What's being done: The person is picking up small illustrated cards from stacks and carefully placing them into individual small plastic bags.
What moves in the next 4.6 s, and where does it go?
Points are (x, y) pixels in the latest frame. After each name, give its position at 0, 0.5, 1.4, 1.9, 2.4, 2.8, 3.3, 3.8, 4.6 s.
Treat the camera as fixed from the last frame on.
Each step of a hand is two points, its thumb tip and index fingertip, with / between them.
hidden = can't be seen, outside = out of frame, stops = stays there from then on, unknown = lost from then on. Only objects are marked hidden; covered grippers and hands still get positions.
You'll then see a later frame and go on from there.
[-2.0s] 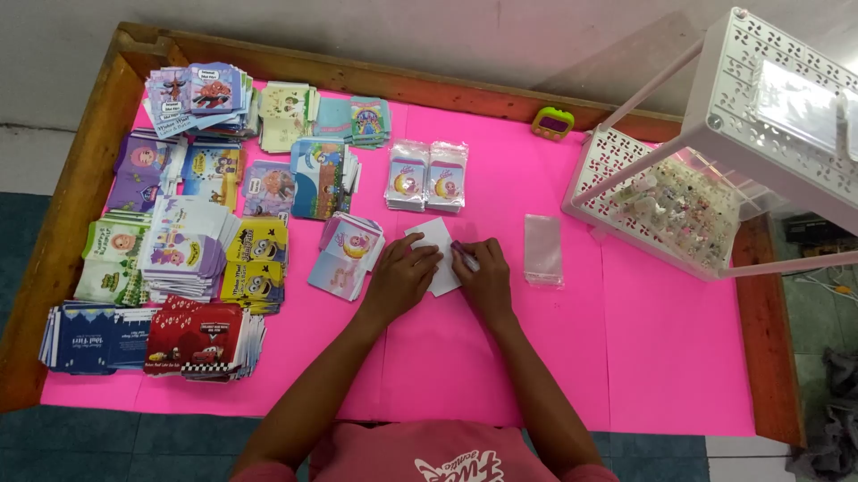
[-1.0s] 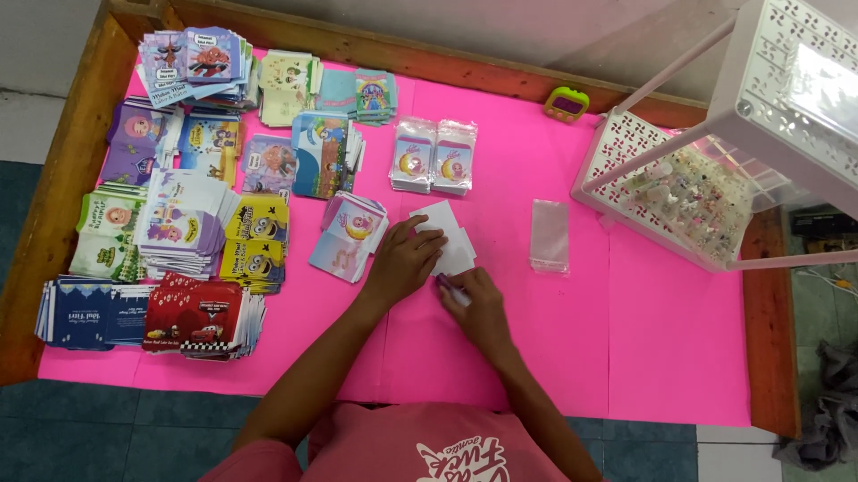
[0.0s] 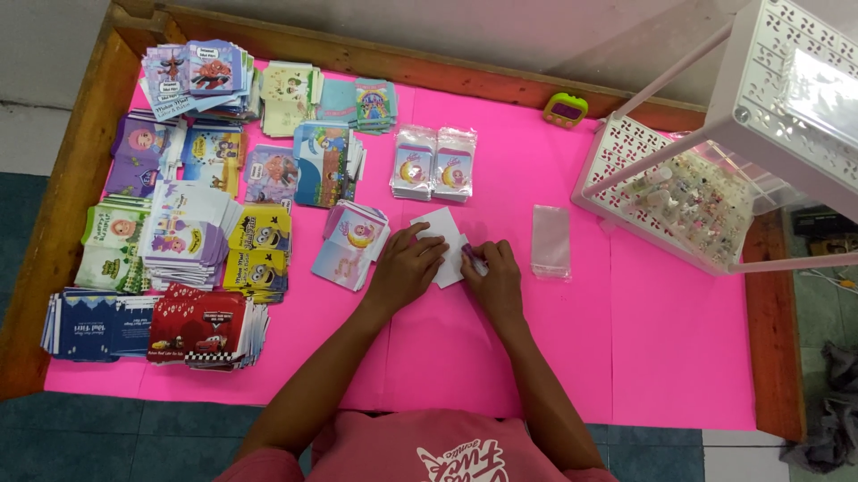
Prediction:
purple glue stick: (476, 261) (480, 268) (467, 287) (474, 257) (474, 258) (453, 295) (455, 296) (471, 252) (473, 281)
right hand: (467, 258)/(474, 256) (470, 264)/(478, 263) (455, 286)/(464, 280) (465, 253)/(475, 252) (462, 257)/(474, 255) (443, 291)/(453, 289) (444, 293)/(451, 289) (463, 248)/(472, 247) (465, 279)/(471, 278)

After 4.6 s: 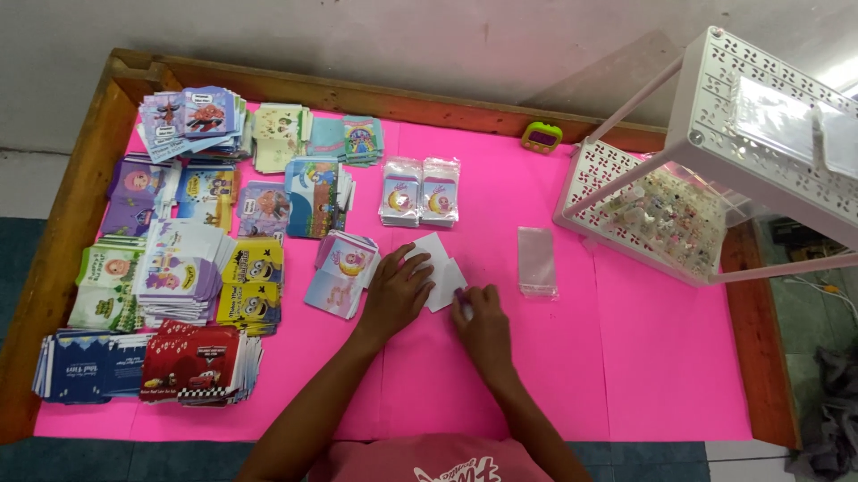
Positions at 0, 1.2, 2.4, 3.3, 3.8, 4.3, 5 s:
purple glue stick: (464, 304) (464, 277) (460, 309) (464, 280) (469, 300) (464, 283) (458, 271)
right hand: (456, 302)/(462, 301) (456, 276)/(464, 274) (449, 304)/(456, 301) (454, 277)/(465, 275) (459, 300)/(468, 295) (456, 281)/(466, 280) (451, 267)/(460, 268)

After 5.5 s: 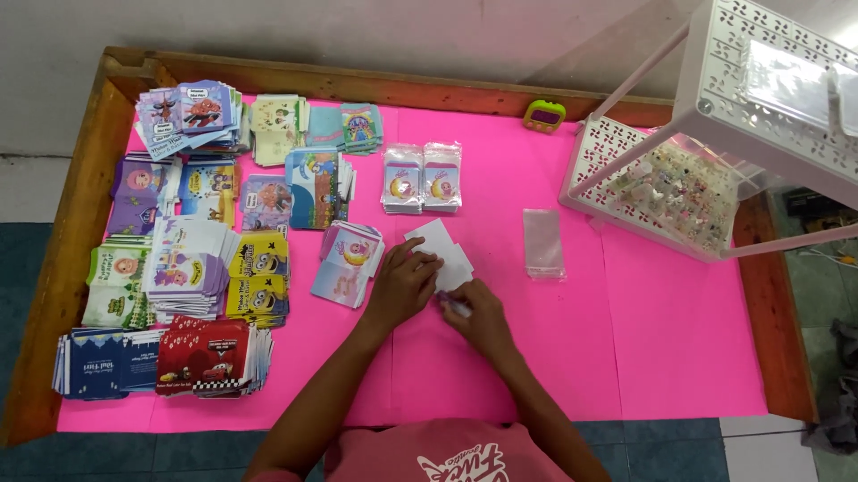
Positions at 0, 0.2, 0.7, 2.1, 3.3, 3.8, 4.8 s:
purple glue stick: (454, 305) (474, 288) (464, 261) (489, 207) stops
left hand: (433, 272)/(440, 265) (433, 273)/(441, 263) (434, 272)/(441, 258) (433, 299)/(452, 275) (430, 301)/(451, 273) (429, 300)/(451, 273) (447, 296)/(453, 277)
right hand: (444, 303)/(453, 297) (467, 285)/(476, 283) (457, 259)/(466, 258) (468, 272)/(474, 271) (462, 298)/(470, 314) (452, 301)/(460, 315) (475, 281)/(483, 279)

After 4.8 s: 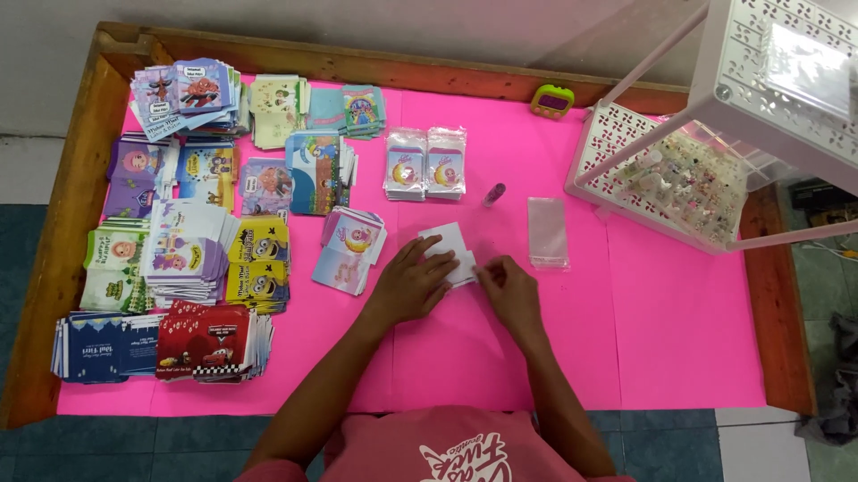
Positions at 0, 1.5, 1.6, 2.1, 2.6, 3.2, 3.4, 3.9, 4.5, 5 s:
illustrated paper envelope with white inside: (446, 256) (441, 274) (439, 273) (440, 273) (442, 275) (445, 275) (443, 275) (446, 284) (439, 301) (445, 306)
left hand: (449, 284)/(456, 266) (445, 267)/(447, 259) (445, 268)/(445, 260) (445, 266)/(447, 260) (443, 267)/(450, 259) (446, 270)/(451, 261) (447, 269)/(449, 261) (450, 277)/(450, 260) (441, 271)/(442, 269) (443, 278)/(441, 277)
right hand: (478, 270)/(486, 268) (464, 249)/(469, 256) (459, 251)/(467, 266) (451, 256)/(460, 267) (471, 258)/(481, 270) (480, 260)/(487, 274) (471, 270)/(474, 254) (471, 273)/(470, 263) (455, 266)/(451, 269) (462, 265)/(460, 267)

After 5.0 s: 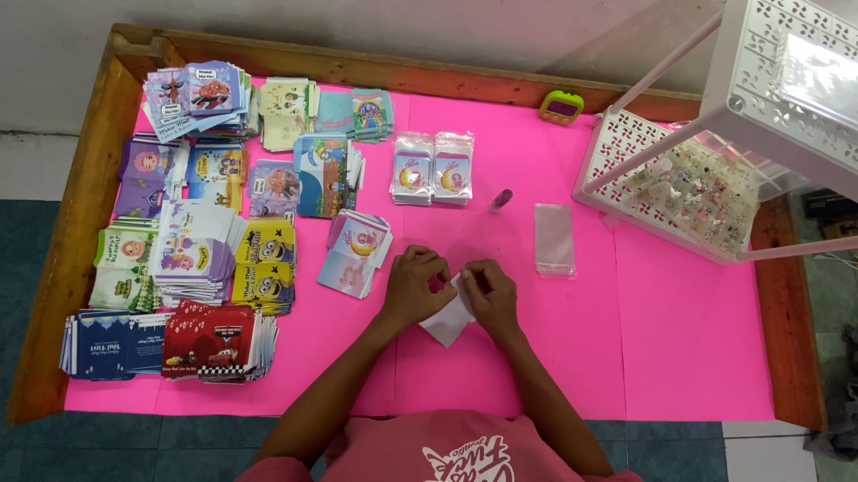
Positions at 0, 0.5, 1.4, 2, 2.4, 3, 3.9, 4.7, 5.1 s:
illustrated paper envelope with white inside: (449, 311) (445, 313) (447, 303) (440, 305) (442, 286) (446, 260) (460, 254) (465, 254) (459, 256)
left hand: (448, 283)/(446, 282) (450, 282)/(447, 279) (453, 276)/(451, 267) (441, 266)/(442, 265) (436, 260)/(436, 250) (428, 256)/(429, 242) (447, 272)/(442, 251) (450, 273)/(443, 252) (445, 273)/(440, 263)
right hand: (467, 270)/(465, 272) (459, 272)/(458, 274) (465, 266)/(460, 270) (459, 275)/(458, 275) (477, 272)/(474, 272) (465, 272)/(462, 259) (466, 270)/(504, 234) (464, 272)/(496, 239) (504, 256)/(531, 243)

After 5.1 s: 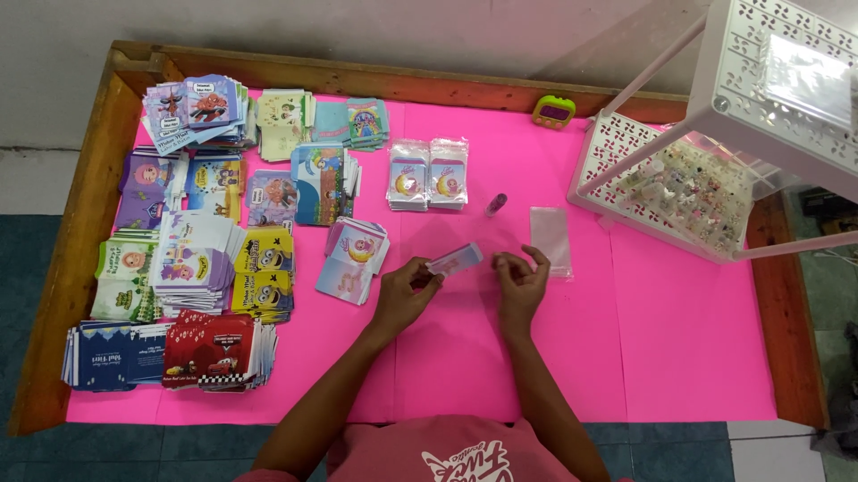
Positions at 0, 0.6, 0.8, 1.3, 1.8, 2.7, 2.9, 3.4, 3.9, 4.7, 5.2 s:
illustrated paper envelope with white inside: (454, 261) (454, 299) (449, 299) (446, 302) (430, 278) (455, 262) (455, 261) (440, 252) (448, 291) (465, 272) (468, 274)
left hand: (442, 278)/(436, 269) (435, 267)/(441, 262) (440, 276)/(439, 272) (439, 275)/(439, 274) (414, 254)/(414, 258) (442, 275)/(437, 253) (442, 275)/(435, 253) (430, 267)/(425, 250) (442, 274)/(441, 266) (452, 286)/(456, 272) (453, 285)/(458, 276)
right hand: (500, 260)/(526, 247) (459, 290)/(458, 284) (452, 291)/(449, 282) (445, 284)/(444, 285) (481, 282)/(480, 285) (449, 279)/(467, 256) (450, 277)/(470, 257) (496, 261)/(518, 251) (450, 278)/(452, 274) (482, 261)/(484, 249) (539, 256)/(546, 250)

